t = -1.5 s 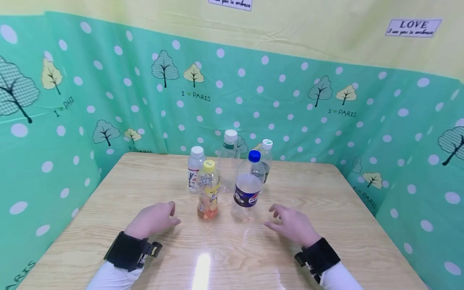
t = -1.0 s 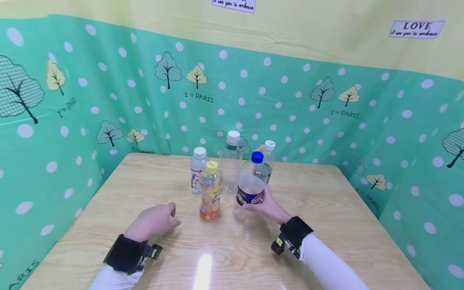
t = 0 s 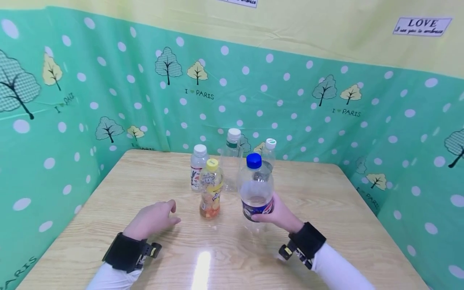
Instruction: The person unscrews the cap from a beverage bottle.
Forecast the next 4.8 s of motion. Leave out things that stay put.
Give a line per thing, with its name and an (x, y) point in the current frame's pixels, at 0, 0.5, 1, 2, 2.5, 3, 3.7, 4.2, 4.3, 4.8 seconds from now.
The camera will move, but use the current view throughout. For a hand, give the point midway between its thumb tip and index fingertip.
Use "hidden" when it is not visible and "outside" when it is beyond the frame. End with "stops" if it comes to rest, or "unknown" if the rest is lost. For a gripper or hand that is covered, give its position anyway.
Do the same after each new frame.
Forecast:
clear Pepsi bottle with blue label: (256, 197) (259, 216) (253, 223) (255, 229) stops
blue bottle cap: (254, 160) (242, 182) (228, 195) (221, 208) (221, 208) (223, 205) (224, 204) (224, 211) (224, 211) (220, 213)
left hand: (172, 220) (174, 214) (219, 191) (223, 208) (221, 210) (223, 210) (225, 208) (225, 217) (224, 216) (221, 218)
right hand: (249, 203) (253, 221) (247, 226) (250, 235) (250, 236) (250, 234) stops

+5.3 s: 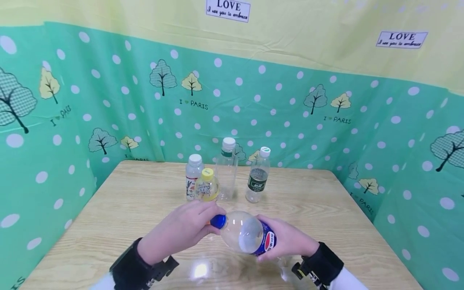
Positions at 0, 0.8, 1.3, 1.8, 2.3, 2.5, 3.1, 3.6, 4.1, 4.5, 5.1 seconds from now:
left hand: (220, 226) (225, 225) (222, 224) (223, 219) (225, 217) (222, 219) (225, 218) (225, 214) (222, 217) stops

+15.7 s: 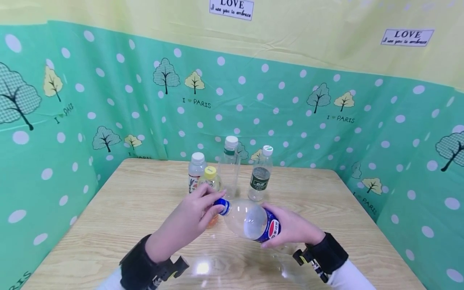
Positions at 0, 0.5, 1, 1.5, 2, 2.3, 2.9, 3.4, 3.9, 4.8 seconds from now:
left hand: (222, 202) (225, 208) (225, 213) (224, 213) (219, 219) (223, 213) (224, 209) (224, 212) (223, 211) (226, 207)

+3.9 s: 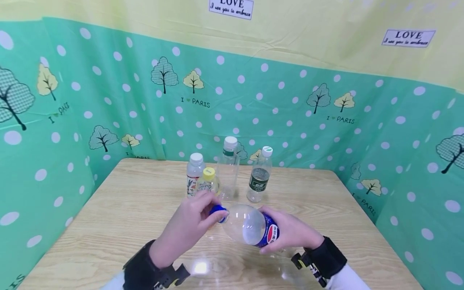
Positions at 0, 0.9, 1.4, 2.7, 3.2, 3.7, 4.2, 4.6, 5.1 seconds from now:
blue bottle cap: (217, 212) (222, 205) (221, 208) (221, 210) (220, 208) stops

